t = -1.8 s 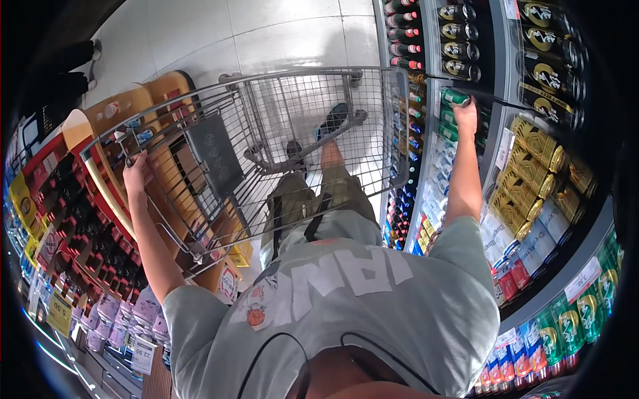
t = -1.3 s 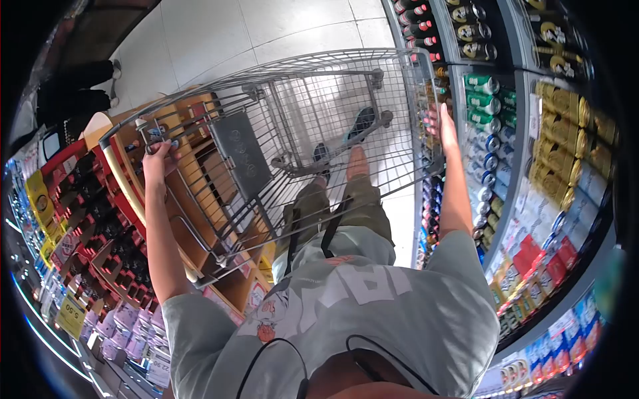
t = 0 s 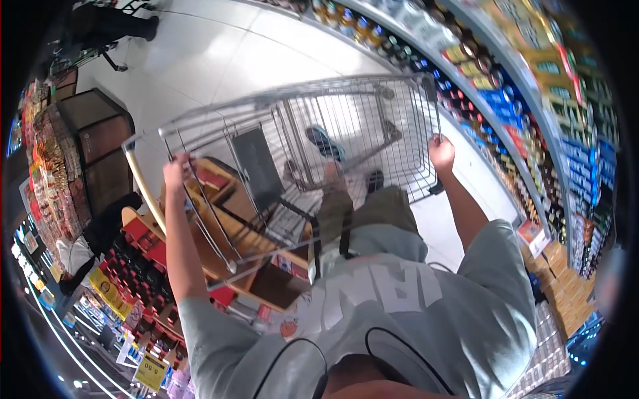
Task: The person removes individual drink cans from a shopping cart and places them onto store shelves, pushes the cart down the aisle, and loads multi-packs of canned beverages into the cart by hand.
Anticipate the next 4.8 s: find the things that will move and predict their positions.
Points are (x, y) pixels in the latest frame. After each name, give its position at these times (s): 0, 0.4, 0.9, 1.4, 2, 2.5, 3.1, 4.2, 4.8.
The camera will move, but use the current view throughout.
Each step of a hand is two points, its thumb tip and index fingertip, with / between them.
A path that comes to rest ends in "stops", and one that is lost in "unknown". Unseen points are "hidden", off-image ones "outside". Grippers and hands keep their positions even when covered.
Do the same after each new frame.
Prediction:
metal shopping cart with cream handle: (295, 160) (326, 173) (379, 228) (422, 244) (458, 260) (486, 269) (502, 280) (518, 298) (509, 275)
left hand: (185, 154)/(187, 156) (210, 144)/(207, 145) (257, 209)/(246, 205) (364, 234)/(350, 228) (466, 258)/(460, 253) (513, 266)/(509, 262) (531, 285)/(527, 283) (539, 293)/(537, 291) (538, 281)/(533, 279)
right hand: (434, 139)/(435, 139) (449, 200)/(451, 196) (474, 261)/(475, 262) (481, 276)/(482, 277) (494, 286)/(494, 286) (507, 292)/(505, 292) (515, 294)/(515, 294) (524, 314)/(528, 312) (493, 379)/(494, 379)

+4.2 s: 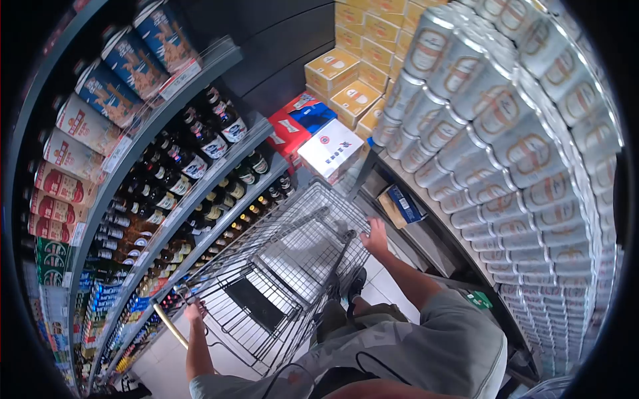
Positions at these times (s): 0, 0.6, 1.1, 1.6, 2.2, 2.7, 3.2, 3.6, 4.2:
metal shopping cart with cream handle: (280, 279) (280, 270) (395, 327) stops
six-pack of white and gold cans: (564, 195) (564, 195) (564, 195) (568, 225) (571, 229) (575, 235) (563, 257) (552, 259) (523, 290)
left hand: (197, 298)/(197, 299) (198, 291)/(197, 297) (459, 257)/(453, 246) (600, 260)/(601, 257) (597, 269)/(598, 262) (589, 288)/(591, 278) (579, 284)/(584, 273) (565, 273)/(567, 250) (519, 299)/(528, 278)
right hand: (363, 234)/(367, 219) (507, 303)/(515, 297) (601, 280)/(605, 274) (599, 271)/(601, 269) (596, 280)/(598, 283) (588, 297)/(588, 302) (576, 315)/(585, 312) (563, 325)/(568, 319) (538, 345)/(549, 339)

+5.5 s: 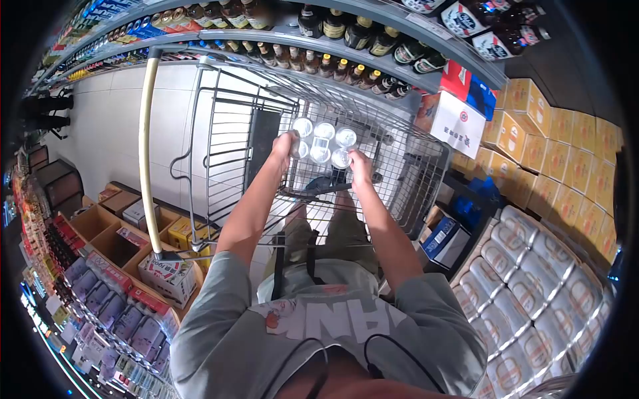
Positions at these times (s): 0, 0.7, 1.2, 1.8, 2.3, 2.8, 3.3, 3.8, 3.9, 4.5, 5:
six-pack of white and gold cans: (323, 143) (319, 125) stops
six-pack of white and gold cans: (526, 322) (526, 322) (526, 322) (526, 322) (526, 322) (526, 322) (514, 334) (514, 330) stops
left hand: (296, 136)/(298, 134) (294, 125)/(283, 117) (409, 386)/(427, 380) outside outside outside outside outside outside outside outside
right hand: (349, 153)/(347, 150) (343, 148)/(354, 136) (388, 275)/(393, 265) (389, 362)/(394, 360) outside outside outside outside unknown

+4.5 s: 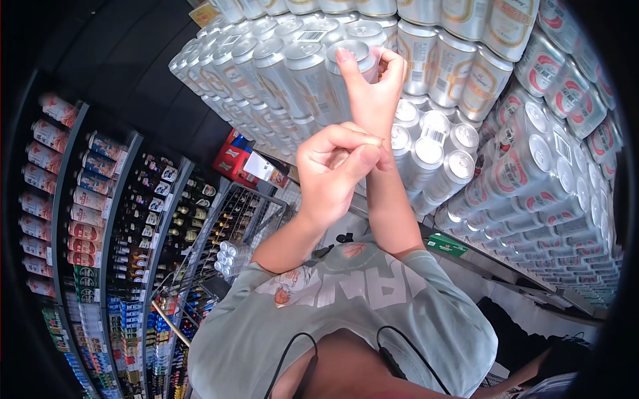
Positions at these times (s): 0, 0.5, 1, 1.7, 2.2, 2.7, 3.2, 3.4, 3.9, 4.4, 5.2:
six-pack of white and gold cans: (313, 70) (315, 72) (317, 75) (317, 74) (315, 68) (316, 72) (307, 77) (294, 82) (273, 140) (234, 227) (243, 272)
left hand: (362, 154)/(374, 150) outside (291, 363)/(316, 393) (258, 336)/(264, 348) (281, 150)/(302, 94) (294, 131)/(296, 126) (251, 127)/(238, 127) (233, 111)/(224, 109) (220, 133)/(222, 133) (213, 240)/(213, 245) (239, 285)/(240, 284)
right hand: (337, 56)/(371, 55) (336, 59)/(372, 53) (339, 57)/(371, 52) (341, 55)/(372, 50) (343, 56)/(371, 53) (343, 55)/(371, 52) (335, 70)/(367, 59) (323, 92)/(358, 70) (297, 194)/(319, 178) (248, 222)/(250, 210) (244, 259)/(246, 260)

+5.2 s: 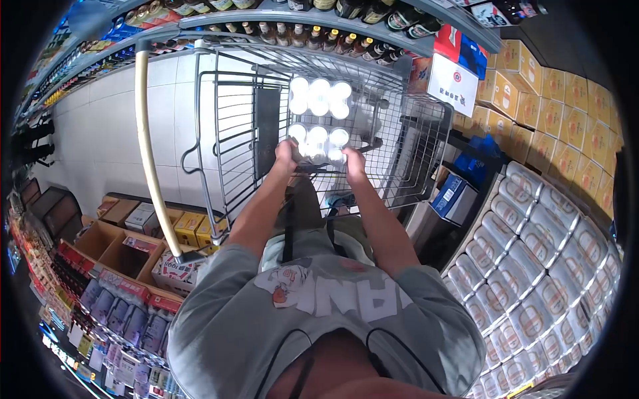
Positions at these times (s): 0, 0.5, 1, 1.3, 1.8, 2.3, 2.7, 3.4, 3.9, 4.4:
metal shopping cart with cream handle: (305, 130) (305, 130) (305, 130) (319, 160) (331, 172) (326, 142) (329, 143) (338, 146) (329, 151) (317, 147)
left hand: (293, 144)/(293, 142) (293, 136)/(293, 132) (309, 166)/(300, 152) (343, 211)/(337, 201) (345, 220)/(344, 204) (391, 194)/(390, 182) (392, 198)/(395, 185) (395, 199)/(404, 189) (398, 202)/(404, 188) (394, 199)/(395, 186)
right hand: (344, 149)/(342, 148) (340, 142)/(338, 141) (347, 194)/(348, 184) (368, 237)/(369, 228) (399, 301)/(402, 293) (514, 369)/(532, 368) (536, 335)/(564, 325) stops

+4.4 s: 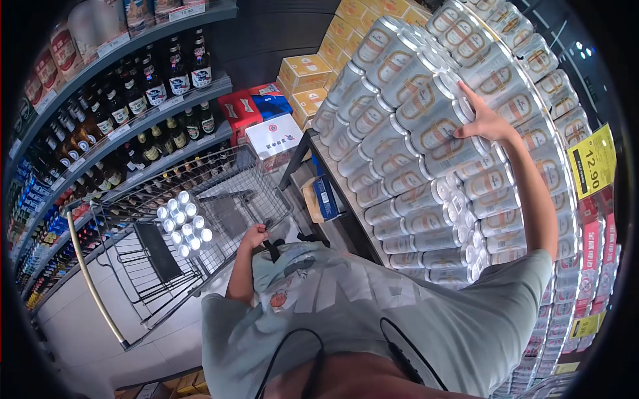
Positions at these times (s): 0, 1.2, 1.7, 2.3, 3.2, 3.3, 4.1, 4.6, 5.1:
metal shopping cart with cream handle: (185, 237) (167, 247) (172, 233) (174, 239) (176, 233) (176, 234) (185, 233) stops
six-pack of white and gold cans: (441, 122) (264, 251) (227, 192) (215, 201) stops
left hand: (268, 234)/(264, 227) (95, 307)/(77, 306) (89, 264)/(87, 270) (88, 262)/(85, 267) (89, 265)/(83, 263) (90, 265)/(83, 263) (89, 261)/(86, 259) (100, 297)/(95, 298) (102, 305)/(101, 311)
right hand: (461, 134)/(461, 83) (267, 285)/(211, 250) (218, 203)/(213, 171) (203, 210)/(205, 186) (221, 270)/(227, 265) (225, 271)/(229, 265) (338, 223)/(340, 205) (436, 64)/(450, 35) (404, 55)/(409, 25)

